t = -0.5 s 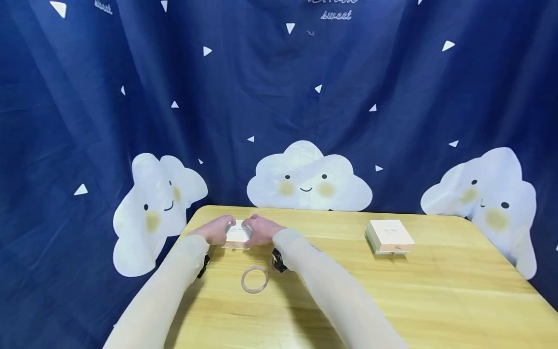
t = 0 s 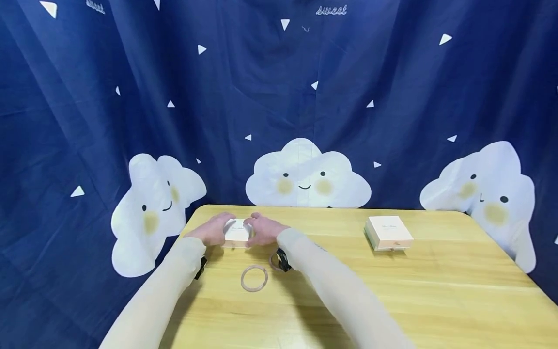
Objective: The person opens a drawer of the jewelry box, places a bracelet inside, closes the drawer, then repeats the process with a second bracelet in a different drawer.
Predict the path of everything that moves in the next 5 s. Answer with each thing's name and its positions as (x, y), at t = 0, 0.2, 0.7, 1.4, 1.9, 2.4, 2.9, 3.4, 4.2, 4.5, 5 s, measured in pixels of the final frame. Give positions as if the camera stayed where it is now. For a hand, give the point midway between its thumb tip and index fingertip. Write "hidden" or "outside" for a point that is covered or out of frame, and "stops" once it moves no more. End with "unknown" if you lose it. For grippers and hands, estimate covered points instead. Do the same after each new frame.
pale pink bangle bracelet: (276, 261) (276, 261) (276, 261) (289, 267) (306, 279) (317, 283) stops
pale pink bangle bracelet: (254, 278) (254, 278) (254, 278) (263, 277) (279, 285) (290, 287) (290, 290) (297, 290) stops
left hand: (226, 231) (229, 228) (252, 244) (264, 267) (281, 274) (290, 275) (295, 269) (300, 265) (325, 257) (337, 256) (353, 248)
right hand: (242, 236) (246, 234) (267, 249) (286, 260) (300, 271) (311, 274) (316, 263) (340, 246) (381, 232) (387, 232) (387, 232)

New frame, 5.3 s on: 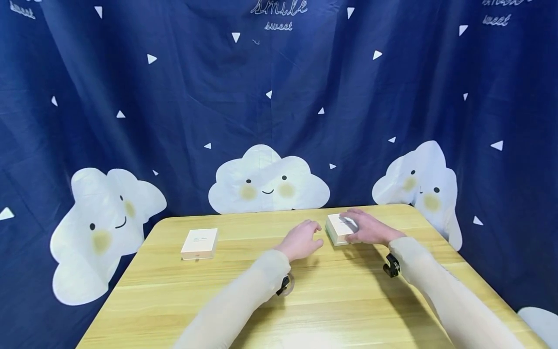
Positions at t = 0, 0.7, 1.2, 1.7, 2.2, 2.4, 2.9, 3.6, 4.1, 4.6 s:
pink jewelry box with drawer: (343, 227) (343, 226) (344, 226) (343, 226) (339, 227) (334, 226) (318, 226) (296, 228) (281, 230) (276, 232)
left hand: (320, 236) (334, 227) (336, 229) (334, 227) (329, 227) (324, 226) (309, 225) (287, 228) (272, 232) (265, 233)
right hand: (342, 229) (343, 230) (343, 230) (342, 230) (339, 229) (334, 228) (319, 228) (300, 231) (284, 234) (277, 236)

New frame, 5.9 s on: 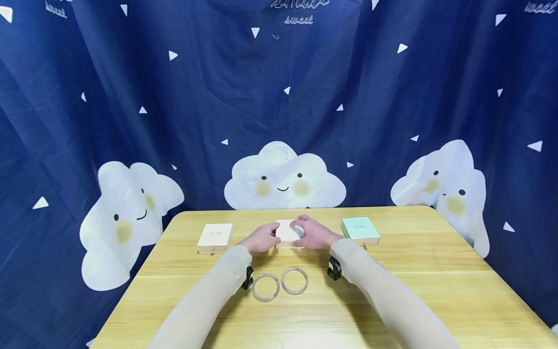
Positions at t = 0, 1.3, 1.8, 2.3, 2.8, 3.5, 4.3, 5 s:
right hand: (289, 237) (292, 249) (293, 251) (292, 249) (294, 253) (295, 260) stops

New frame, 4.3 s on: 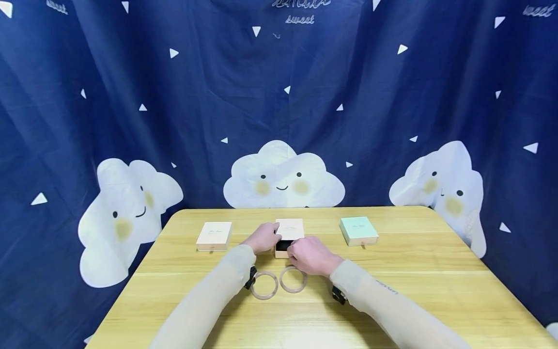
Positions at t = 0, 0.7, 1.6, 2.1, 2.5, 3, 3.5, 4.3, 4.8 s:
pale pink bangle bracelet: (293, 279) (293, 279) (293, 279) (293, 279) (290, 279) (290, 280) (291, 280) (291, 267) (292, 256)
right hand: (294, 261) (294, 262) (292, 269) (289, 281) (285, 287) (286, 286) (286, 286) (284, 269) (286, 258)

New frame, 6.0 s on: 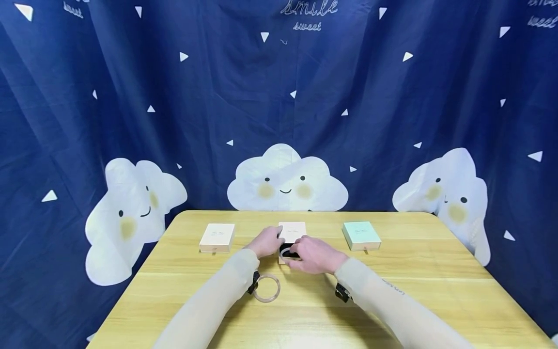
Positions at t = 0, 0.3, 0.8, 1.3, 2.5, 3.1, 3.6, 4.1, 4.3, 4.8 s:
right hand: (288, 262) (289, 263) (289, 262) (291, 261) (295, 259) (295, 261) (295, 262) (296, 262) (297, 262) (295, 251)

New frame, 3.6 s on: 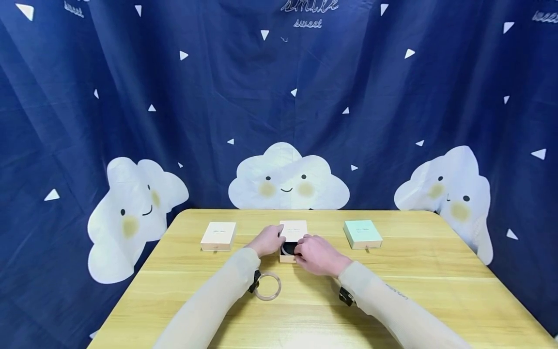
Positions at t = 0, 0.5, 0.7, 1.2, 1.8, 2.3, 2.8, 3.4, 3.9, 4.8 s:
left hand: (283, 231) (283, 232) (283, 232) (282, 237) (288, 236) (289, 246) stops
right hand: (296, 260) (297, 260) (297, 261) (296, 250) stops

